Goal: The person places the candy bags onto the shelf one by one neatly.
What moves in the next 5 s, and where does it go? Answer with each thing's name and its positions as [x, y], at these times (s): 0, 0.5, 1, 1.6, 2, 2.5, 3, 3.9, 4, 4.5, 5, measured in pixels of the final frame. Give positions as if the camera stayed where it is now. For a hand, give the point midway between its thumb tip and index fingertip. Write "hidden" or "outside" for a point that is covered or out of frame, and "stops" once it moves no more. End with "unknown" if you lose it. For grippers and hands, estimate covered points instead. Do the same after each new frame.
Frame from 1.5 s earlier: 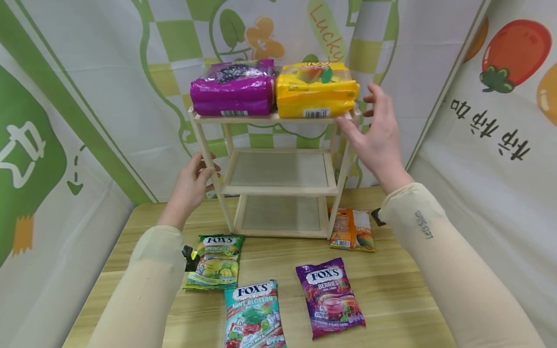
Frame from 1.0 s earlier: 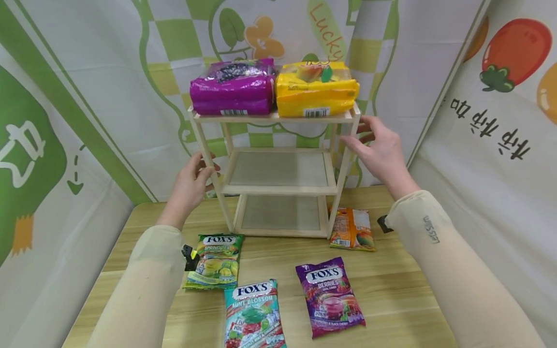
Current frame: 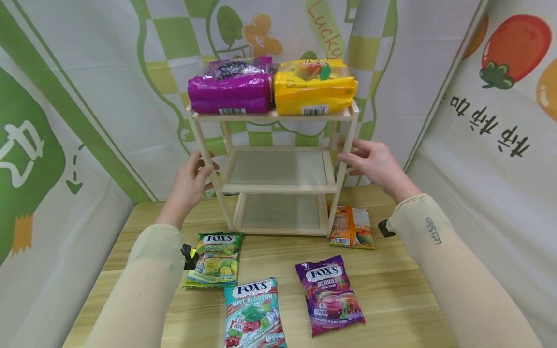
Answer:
left hand: [207, 159] [207, 160] [207, 160] [203, 173] [200, 190] [197, 214] [195, 232] [195, 255] [195, 258] [193, 262] [193, 263]

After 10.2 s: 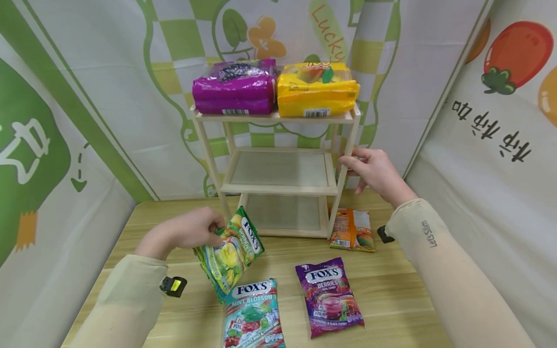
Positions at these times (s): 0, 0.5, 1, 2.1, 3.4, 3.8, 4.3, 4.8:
green Fox's candy bag: [230, 253] [233, 248] [235, 245] [241, 235] [241, 207] [240, 201] [241, 196] [244, 191]
left hand: [218, 240] [220, 235] [221, 233] [227, 223] [220, 200] [218, 196] [218, 191] [222, 187]

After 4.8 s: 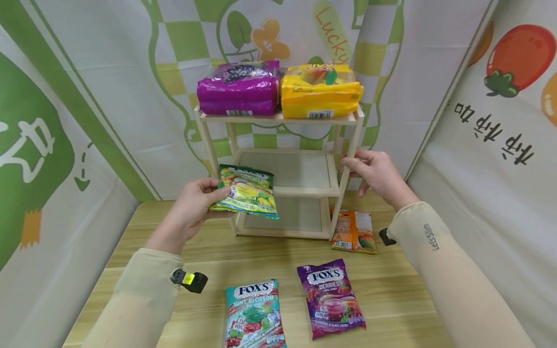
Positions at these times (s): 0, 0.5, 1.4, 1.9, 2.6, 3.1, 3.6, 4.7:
green Fox's candy bag: [246, 191] [250, 187] [250, 183] [249, 182] [248, 183] [250, 181] stops

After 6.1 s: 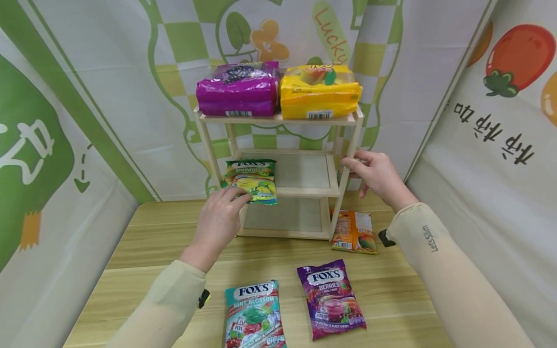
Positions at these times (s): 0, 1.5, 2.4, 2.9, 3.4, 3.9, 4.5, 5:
green Fox's candy bag: [250, 182] [249, 180] [251, 176] [252, 174] [252, 172] [252, 171] stops
left hand: [237, 199] [236, 196] [237, 192] [237, 191] [238, 189] stops

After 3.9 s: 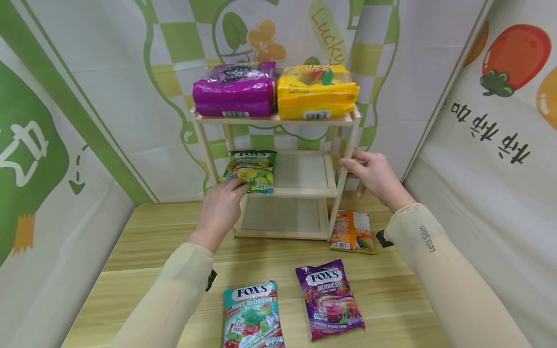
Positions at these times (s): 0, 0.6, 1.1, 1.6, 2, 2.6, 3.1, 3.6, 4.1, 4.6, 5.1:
left hand: [237, 188] [236, 188] [237, 186] [239, 186] [238, 186] [235, 189] [233, 194] [228, 213] [227, 236] [225, 267] [223, 299]

